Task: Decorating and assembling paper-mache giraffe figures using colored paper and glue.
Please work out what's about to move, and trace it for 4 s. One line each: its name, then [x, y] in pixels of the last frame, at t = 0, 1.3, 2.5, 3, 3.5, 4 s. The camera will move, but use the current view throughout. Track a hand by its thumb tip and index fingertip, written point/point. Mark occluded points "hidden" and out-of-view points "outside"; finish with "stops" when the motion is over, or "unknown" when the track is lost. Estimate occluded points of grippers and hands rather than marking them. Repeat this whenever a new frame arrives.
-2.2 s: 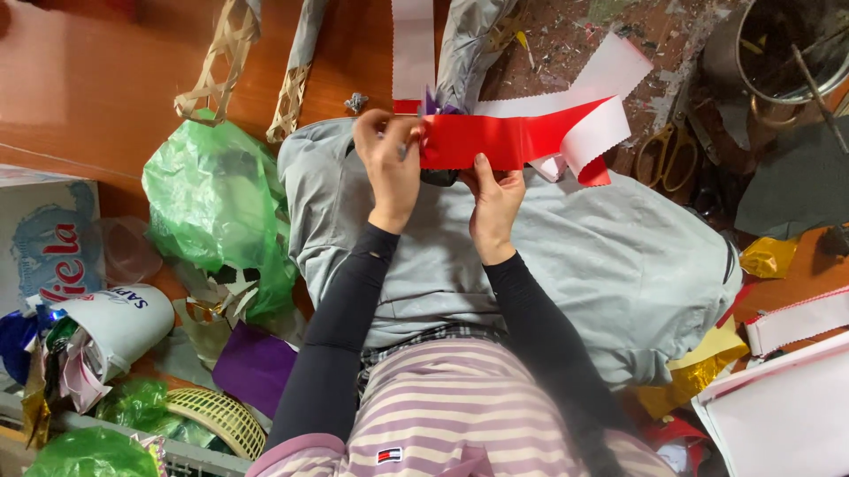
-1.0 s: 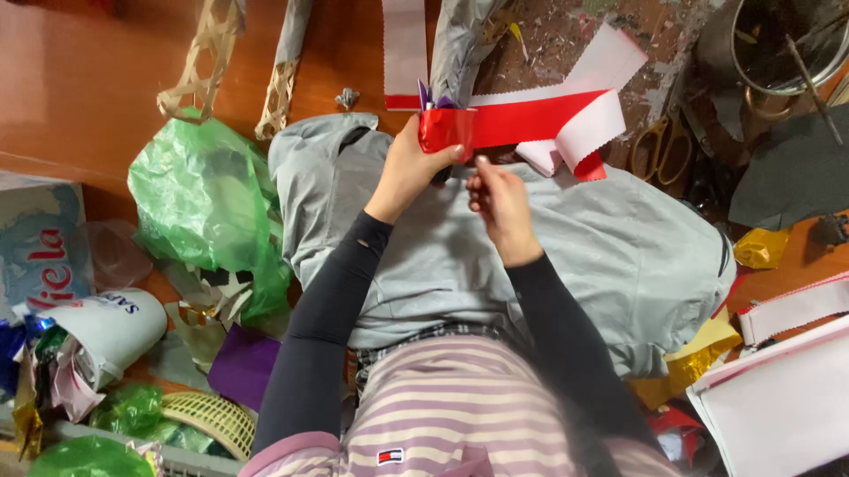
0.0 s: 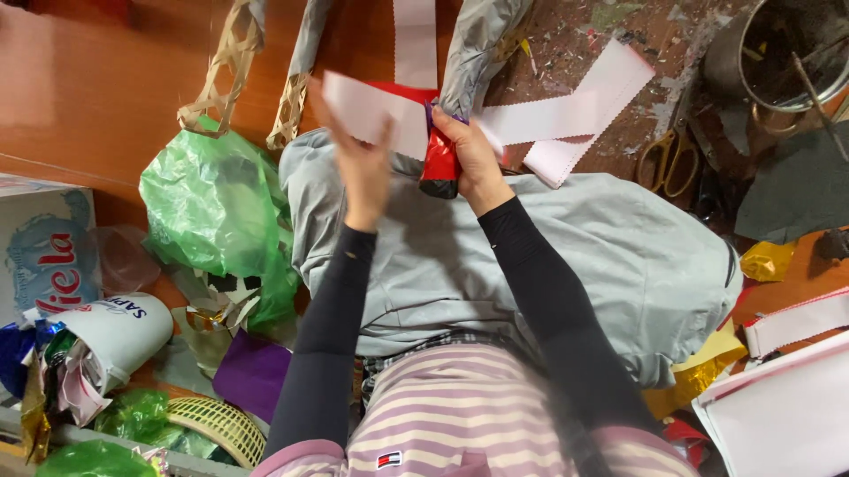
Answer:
paper-mache giraffe figure: [478, 40] [473, 23] outside outside outside outside
red paper strip with white back: [391, 117] [564, 86] [530, 90] [512, 92] [438, 104] [535, 74]
left hand: [391, 116]/[313, 79] [463, 137]/[425, 83] [479, 91]/[477, 24] [462, 123]/[428, 60] [461, 103]/[404, 23] [508, 85]/[505, 7]
right hand: [439, 110]/[430, 110] [485, 121]/[466, 130] [479, 108]/[475, 109] [465, 78]/[459, 79] [479, 45]/[432, 42] [514, 84]/[501, 68]

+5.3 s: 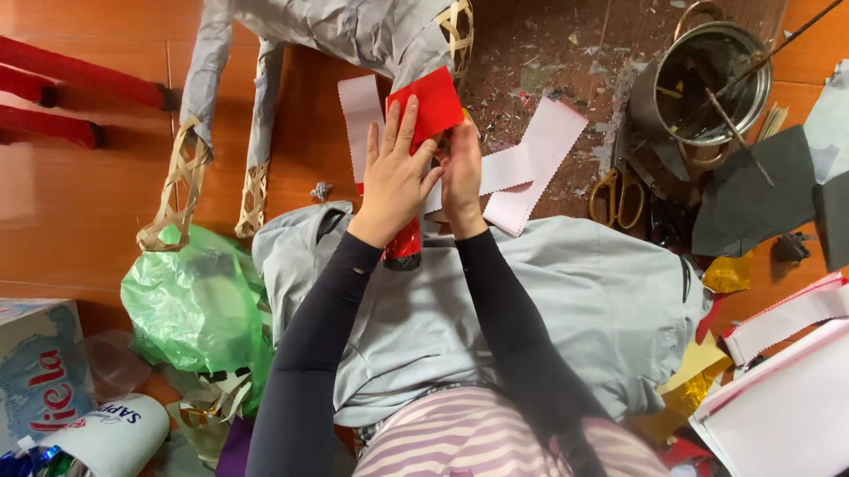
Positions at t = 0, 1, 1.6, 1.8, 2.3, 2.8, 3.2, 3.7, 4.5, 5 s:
paper-mache giraffe figure: [365, 29] [357, 15] [351, 15] [340, 27] [327, 39] [332, 32] [463, 3] [417, 79] stops
red paper strip with white back: [424, 113] [414, 135] [417, 139] [416, 144] [408, 146] [396, 137] [609, 47] [658, 101] stops
black paper sheet: [753, 196] [753, 196] [753, 196] [753, 196] [753, 196] [753, 196] [753, 196] [753, 196] [758, 193] [486, 228]
left hand: [441, 173]/[432, 142] [426, 173]/[383, 115] [427, 178]/[372, 121] [420, 200]/[401, 176] [335, 219]/[350, 210] [151, 244]/[127, 218] [323, 177]/[308, 169] [431, 244]/[433, 244] [456, 257]/[459, 254] [457, 244]/[477, 250]
right hand: [463, 122]/[441, 107] [447, 96]/[450, 94] [441, 84]/[435, 95] [440, 73]/[437, 92] [441, 81]/[442, 104] [418, 194]/[402, 169] [679, 93]/[631, 72] [706, 189]/[699, 182] [700, 214]/[704, 214] [494, 290]/[503, 274]

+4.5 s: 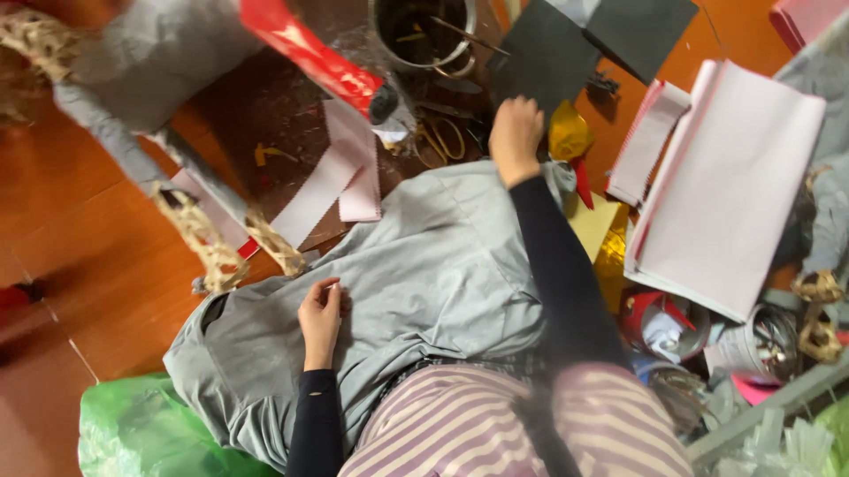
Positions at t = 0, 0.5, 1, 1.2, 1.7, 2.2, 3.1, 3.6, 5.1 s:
paper-mache giraffe figure: [166, 50] [166, 50] [166, 50] [166, 50] [166, 50] [191, 186] [222, 188] [226, 190] [225, 63]
black paper sheet: [531, 73] [337, 248] [332, 269] [302, 278] [247, 267] [257, 261] [293, 270] [291, 259] [251, 289]
left hand: [337, 286]/[340, 281] [326, 276]/[349, 268] [294, 306]/[317, 285] [259, 313]/[283, 288] [233, 304]/[241, 281] [230, 266]/[226, 264] [262, 256]/[217, 235] [269, 253]/[265, 243] [238, 258]/[256, 255]
right hand: [498, 120]/[500, 118] [356, 300]/[355, 282] [351, 252]/[345, 227] [336, 234]/[327, 214] [259, 261]/[249, 258] [238, 249]/[250, 246] [277, 241]/[273, 245] [290, 263]/[291, 255] [483, 207]/[482, 203]

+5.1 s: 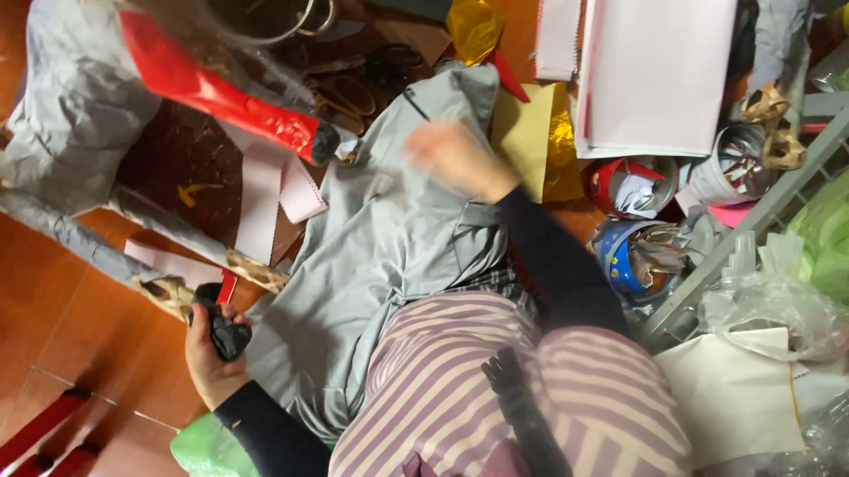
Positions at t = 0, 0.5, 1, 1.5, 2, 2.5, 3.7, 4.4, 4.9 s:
paper-mache giraffe figure: [73, 113] [62, 102] [38, 135] [44, 177] [23, 165] [8, 158] [83, 163] [93, 173] [93, 173]
black paper sheet: [223, 329] [204, 326] [206, 337] [221, 339] [220, 344] [221, 346] [243, 325] [229, 334] [229, 334]
red paper strip with white back: [558, 37] [555, 24] [553, 8] [451, 214] [454, 220] [412, 246] [283, 247] [242, 279] [240, 262]
left hand: [192, 308]/[211, 295] [174, 306]/[195, 286] [176, 314]/[197, 293] [193, 313]/[211, 306] [190, 317]/[203, 308] [196, 320]/[202, 310] [178, 336]/[190, 310] [186, 343]/[197, 340] [188, 345]/[200, 343]
right hand: [411, 156]/[409, 151] [547, 77]/[550, 61] [569, 46]/[575, 43] [398, 288]/[377, 269] [367, 252]/[363, 242] outside [202, 352]/[168, 356] [234, 272]/[254, 310] [236, 294]/[230, 292]

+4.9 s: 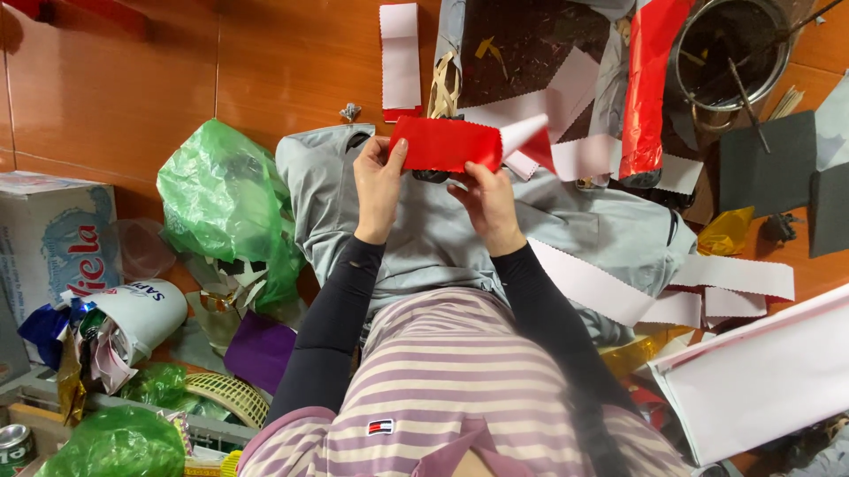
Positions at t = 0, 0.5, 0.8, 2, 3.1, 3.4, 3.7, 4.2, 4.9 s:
paper-mache giraffe figure: [451, 27] [449, 33] [447, 34] [571, 4] outside outside outside outside outside
black paper sheet: [431, 176] [430, 176] [434, 173] [437, 182] [425, 181] [422, 181] [425, 182] [428, 182] [418, 189]
red paper strip with white back: [484, 146] [486, 142] [484, 141] [495, 113] [518, 99] [472, 116] [472, 106] [487, 99] [437, 96]
left hand: [402, 140]/[403, 147] [411, 157]/[409, 128] [452, 174]/[417, 119] [432, 137]/[440, 123] [448, 120]/[422, 81] [443, 135]/[422, 109] [441, 137]/[417, 105] [440, 130]/[399, 82] [504, 88]/[533, 26]
right hand: [470, 163]/[464, 154] [461, 159]/[468, 140] [463, 160]/[468, 139] [429, 117]/[424, 129] [451, 131]/[446, 120] [457, 131]/[455, 136] [463, 118]/[448, 132] [428, 92]/[422, 95] [448, 111]/[446, 112]

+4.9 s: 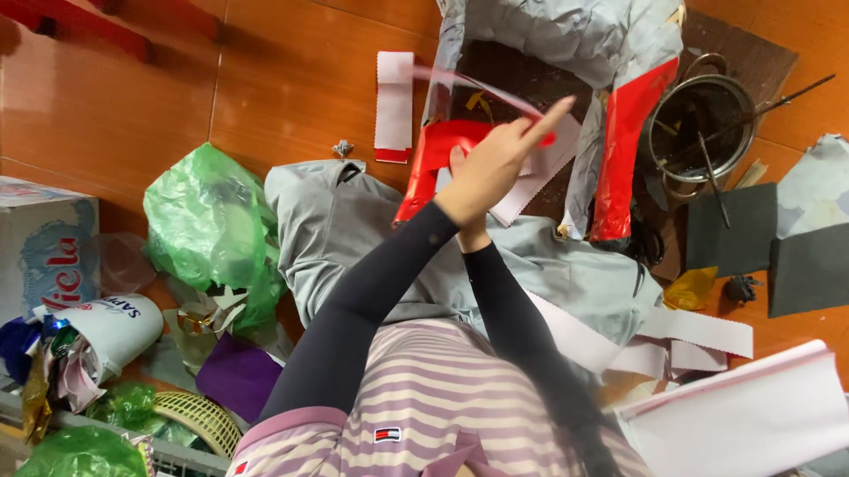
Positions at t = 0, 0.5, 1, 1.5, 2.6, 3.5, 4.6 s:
paper-mache giraffe figure: [564, 29] [564, 38] [566, 37] [572, 24] [576, 12] [591, 8] [611, 13]
black paper sheet: [428, 224] [420, 227] [422, 229] [417, 231] [423, 233] [413, 238] [431, 250]
red paper strip with white back: [451, 139] [453, 145] [436, 157] [428, 175] [444, 128] [459, 91] [451, 172]
left hand: [517, 141]/[549, 93] [450, 158]/[423, 128] [456, 163]/[430, 121] [416, 70]/[376, 22] [464, 140]/[433, 86] [456, 79]/[433, 45] [464, 56]/[463, 17]
right hand: [459, 154]/[457, 154] [479, 154]/[478, 168] [433, 120]/[427, 130] [431, 122]/[443, 106] [450, 77]/[441, 88] [483, 88]/[477, 102] [545, 88]/[568, 53]

